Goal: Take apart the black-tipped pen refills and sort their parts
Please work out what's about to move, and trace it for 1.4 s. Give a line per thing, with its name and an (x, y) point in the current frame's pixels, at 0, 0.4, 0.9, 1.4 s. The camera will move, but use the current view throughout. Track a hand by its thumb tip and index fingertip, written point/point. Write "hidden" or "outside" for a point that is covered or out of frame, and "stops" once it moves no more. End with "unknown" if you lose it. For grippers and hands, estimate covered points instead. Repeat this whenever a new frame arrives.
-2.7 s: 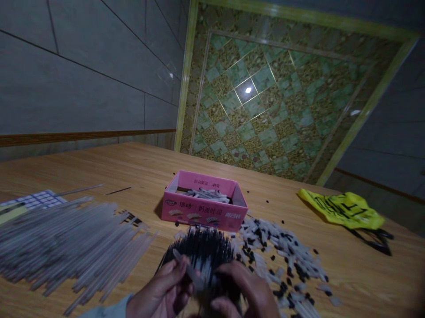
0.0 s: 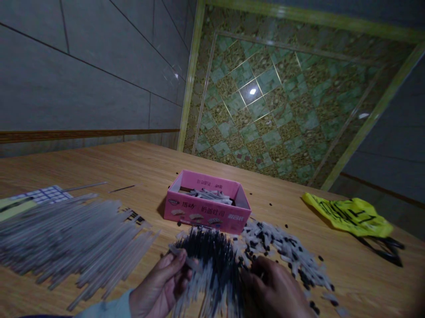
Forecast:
right hand: (253, 277)/(254, 281) (223, 278)/(219, 271) (222, 285)/(218, 280) (226, 277)/(229, 286)

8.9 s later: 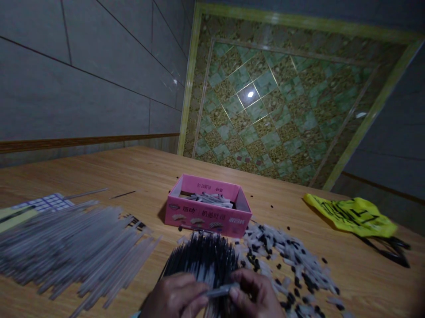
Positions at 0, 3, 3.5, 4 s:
translucent pen barrel: hidden (179, 251) (176, 253) (194, 272)
left hand: (201, 294)/(209, 282) (186, 248)/(184, 247) (187, 253)/(183, 249) (194, 268)/(190, 263)

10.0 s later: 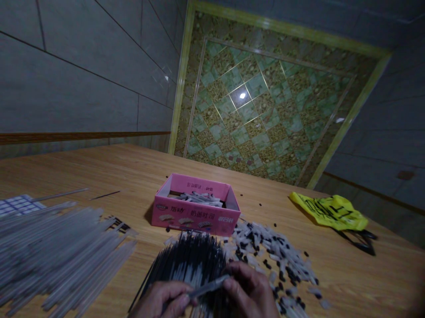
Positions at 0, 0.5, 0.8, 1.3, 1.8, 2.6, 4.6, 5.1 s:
translucent pen barrel: (203, 290) (199, 297) (199, 302) (219, 240) hidden hidden hidden hidden
translucent pen barrel: hidden hidden hidden hidden hidden (172, 257) (163, 255) (165, 257)
right hand: (226, 279)/(224, 278) (222, 288)/(221, 295) (222, 287)/(222, 295) (242, 253)/(243, 251) (235, 192)/(234, 192) (248, 279)/(246, 288) unknown

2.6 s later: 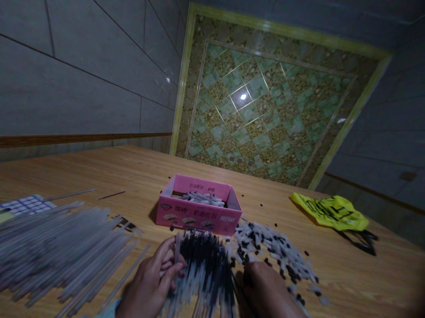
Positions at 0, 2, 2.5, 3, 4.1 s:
translucent pen barrel: (177, 254) (169, 252) (171, 254) (185, 274) (178, 258)
left hand: (183, 261)/(181, 240) (169, 249)/(170, 245) (174, 245)/(171, 246) (189, 260)/(184, 266) (174, 258)/(174, 252)

